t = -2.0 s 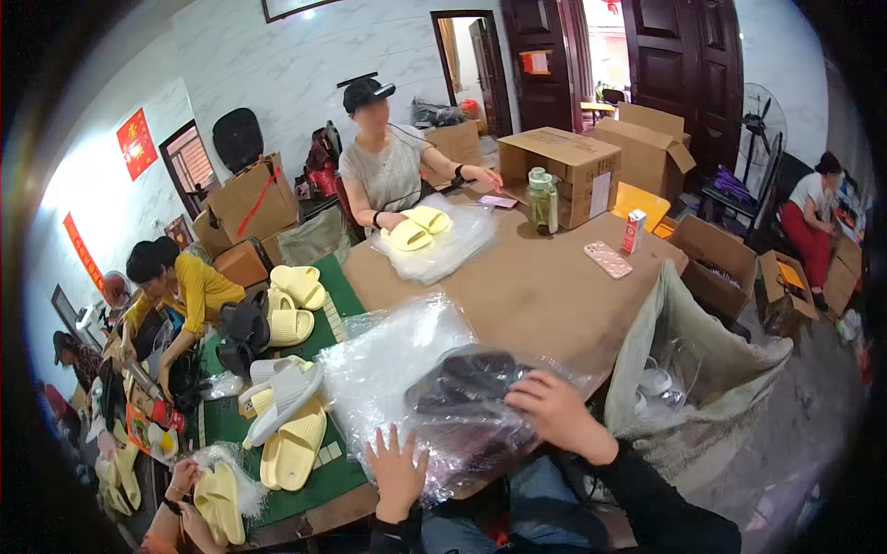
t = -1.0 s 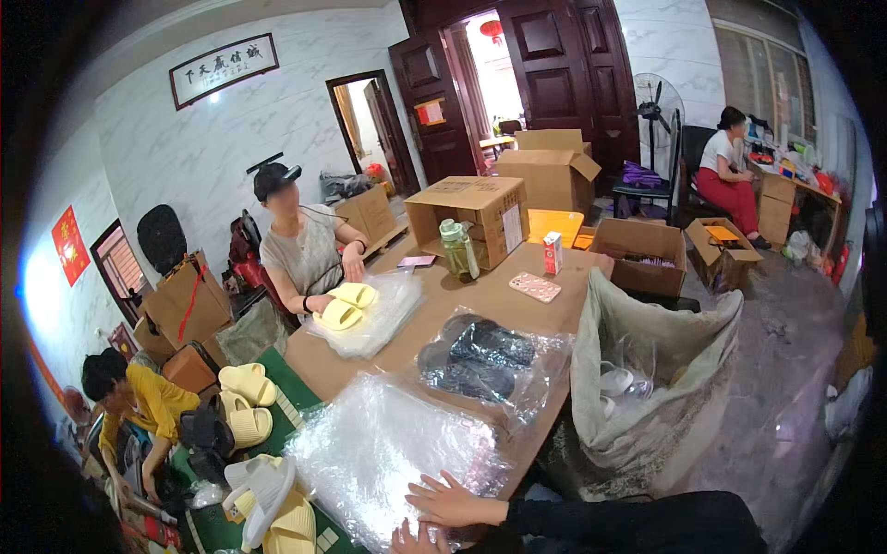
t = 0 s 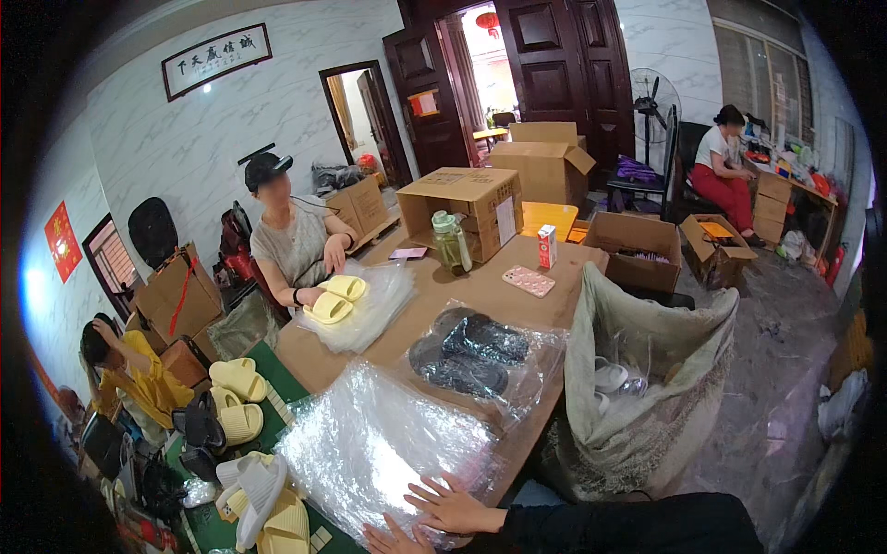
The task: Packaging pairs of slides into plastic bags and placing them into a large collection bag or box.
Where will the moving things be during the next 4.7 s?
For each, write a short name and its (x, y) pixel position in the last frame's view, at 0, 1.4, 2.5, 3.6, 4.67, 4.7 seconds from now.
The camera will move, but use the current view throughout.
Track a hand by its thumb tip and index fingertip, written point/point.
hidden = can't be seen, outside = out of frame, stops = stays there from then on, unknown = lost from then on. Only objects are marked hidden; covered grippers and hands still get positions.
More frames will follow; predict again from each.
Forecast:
pair of light grey slides: (254, 490) (254, 488) (383, 455) (407, 464) (396, 459) (396, 460)
left hand: (418, 527)/(384, 516) (281, 516)/(253, 504) (424, 466)/(403, 461) (416, 512)/(383, 504) (437, 519)/(398, 510) (437, 520)/(398, 511)
right hand: (421, 520)/(408, 494) (430, 516)/(417, 494) (433, 516)/(424, 497) (452, 524)/(436, 503) (445, 464)/(452, 425) (444, 465)/(449, 427)

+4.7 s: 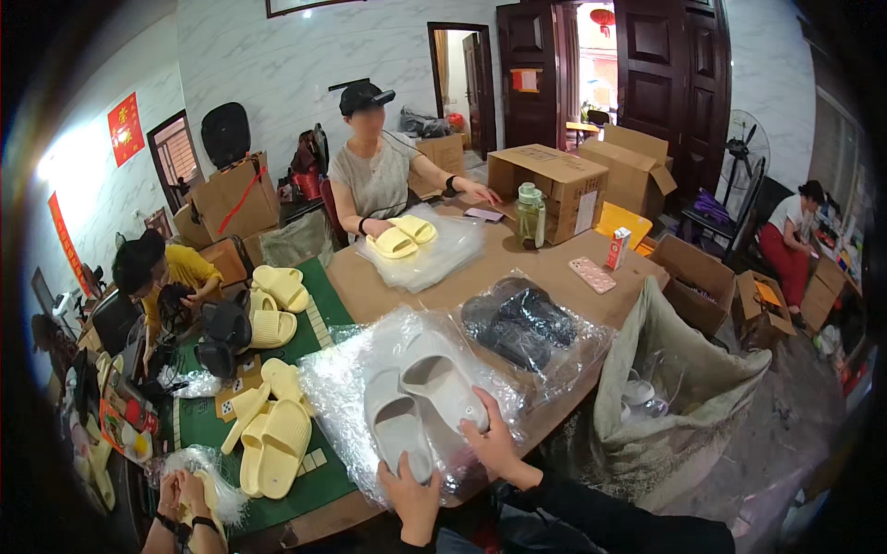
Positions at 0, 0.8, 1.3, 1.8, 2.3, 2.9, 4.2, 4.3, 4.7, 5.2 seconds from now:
pair of light grey slides: (423, 403) (434, 402) (436, 397) (445, 402) (466, 474) (522, 502) (512, 524) stops
left hand: (435, 475)/(401, 455) (440, 481)/(421, 455) (459, 478)/(436, 459) (459, 483)/(443, 464) (462, 479)/(460, 456) (523, 440)/(523, 414) (441, 477)/(438, 453) (442, 479)/(438, 455) (438, 467)/(434, 451) (413, 453)/(411, 457)
right hand: (467, 422)/(484, 385) (477, 409)/(487, 378) (483, 402)/(481, 381) (436, 414)/(431, 404) (485, 483)/(462, 469) (525, 532)/(505, 522) (549, 537)/(521, 529) stops

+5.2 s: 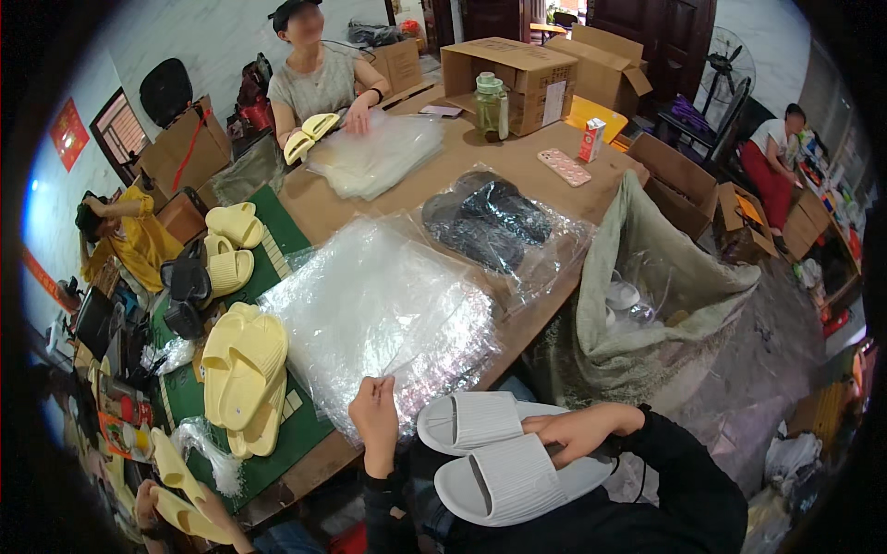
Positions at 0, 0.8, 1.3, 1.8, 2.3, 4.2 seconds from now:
pair of light grey slides: (503, 454) (490, 407) (488, 372) (476, 372) (505, 376) (413, 321)
clear plastic bag: (381, 323) (382, 322) (381, 321) (379, 323) (383, 321) (414, 301)
left hand: (386, 380)/(386, 384) (396, 382)/(390, 363) (431, 393)/(428, 368) (436, 395)/(437, 369) (381, 379)/(375, 355) (459, 394)/(455, 361)
right hand: (547, 469)/(514, 460) (526, 438)/(504, 424) (507, 412)/(510, 396) (485, 410)/(490, 395) (524, 405)/(530, 395) (440, 342)/(429, 313)

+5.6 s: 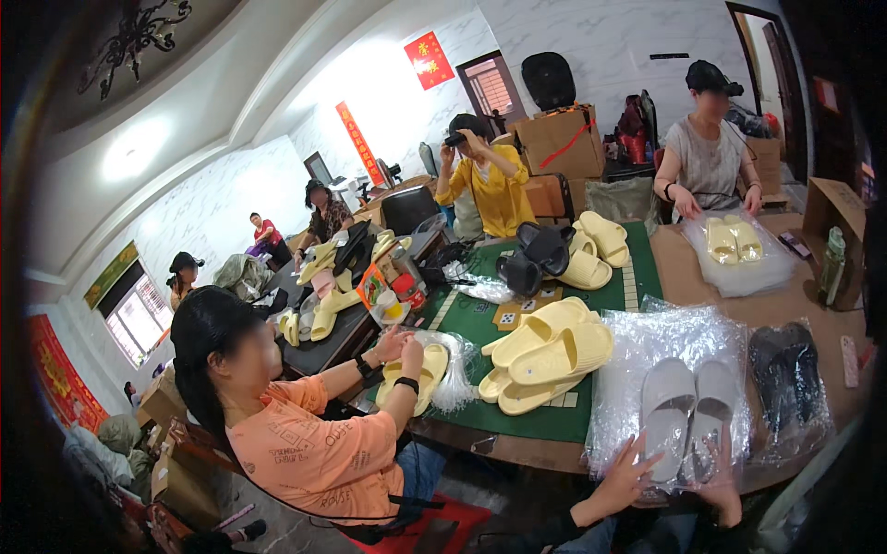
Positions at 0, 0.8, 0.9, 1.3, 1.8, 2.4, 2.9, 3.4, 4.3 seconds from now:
pair of light grey slides: (689, 415) (689, 413) (689, 410) (689, 409) (687, 408) (690, 401) (690, 396) (689, 394) (683, 392)
left hand: (647, 472)/(663, 450) (635, 467)/(641, 443) (634, 467)/(641, 443) (638, 466)/(638, 440) (634, 468)/(640, 440) (633, 467)/(641, 442) (631, 468)/(641, 442) (630, 470)/(641, 442) (634, 469)/(629, 466)
right hand: (681, 489)/(708, 438) (695, 481)/(708, 444) (700, 475)/(711, 443) (686, 476)/(696, 465) (656, 492)/(661, 491) (657, 477)/(662, 466) (683, 475)/(692, 459) (693, 469)/(701, 460) (648, 483)/(654, 475)

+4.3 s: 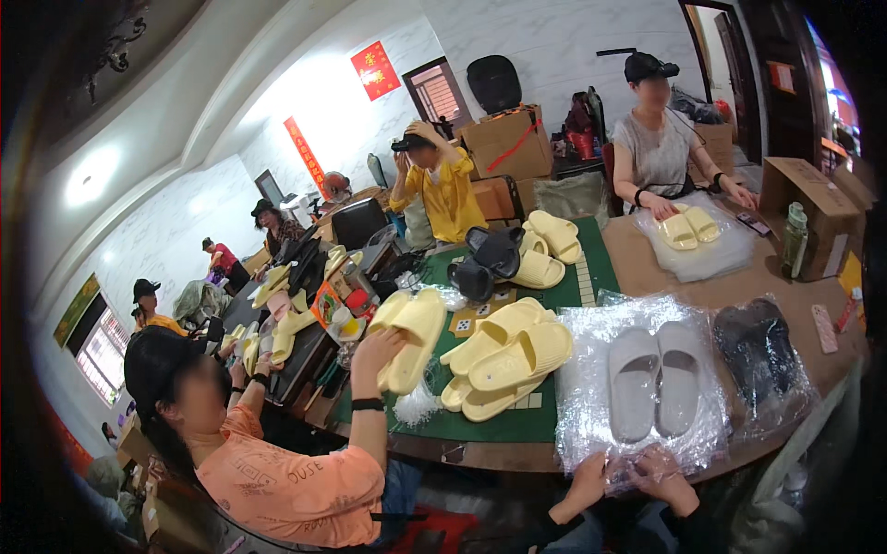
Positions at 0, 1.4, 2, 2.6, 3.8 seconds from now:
pair of light grey slides: (654, 381) (655, 383) (654, 400) (731, 289) (760, 307)
clear plastic bag: (651, 386) (653, 391) (650, 404) (738, 299) (766, 331)
left hand: (614, 461)/(608, 459) (613, 442)/(622, 445) (629, 473)/(632, 469) (624, 481)/(630, 458) (618, 479)/(625, 456)
right hand: (631, 474)/(635, 465) (628, 480)/(642, 413) (672, 434)/(668, 413) (777, 335)/(782, 313) (734, 387)/(736, 374)

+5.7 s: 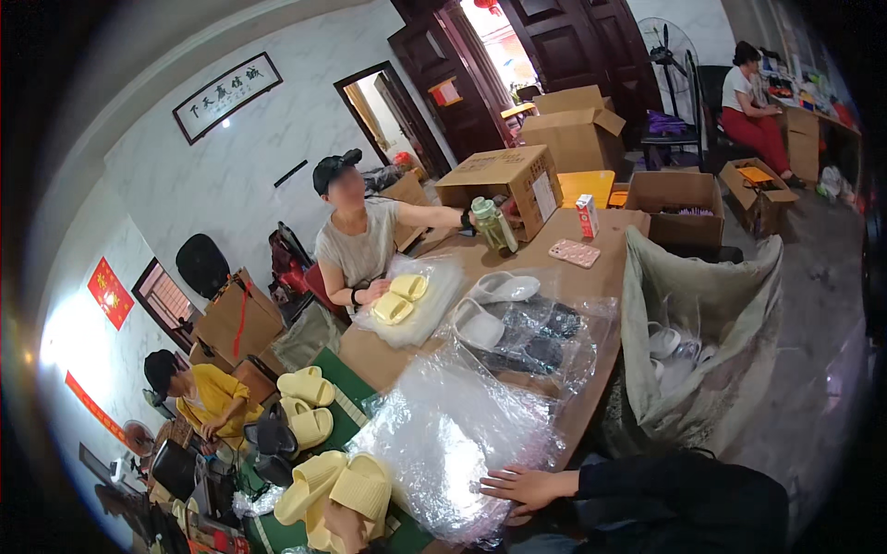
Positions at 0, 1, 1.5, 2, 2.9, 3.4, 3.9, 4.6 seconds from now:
pair of yellow slides: (337, 492) (347, 492) (355, 488) (410, 466) (464, 414) (459, 411) (457, 418) (475, 407)
left hand: (345, 493)/(324, 485) (355, 507)/(334, 495) (335, 485)/(332, 485) (396, 478)/(399, 475) (490, 506)/(483, 495) (510, 505)/(491, 496) (511, 503)/(491, 496) (516, 488)/(499, 489)

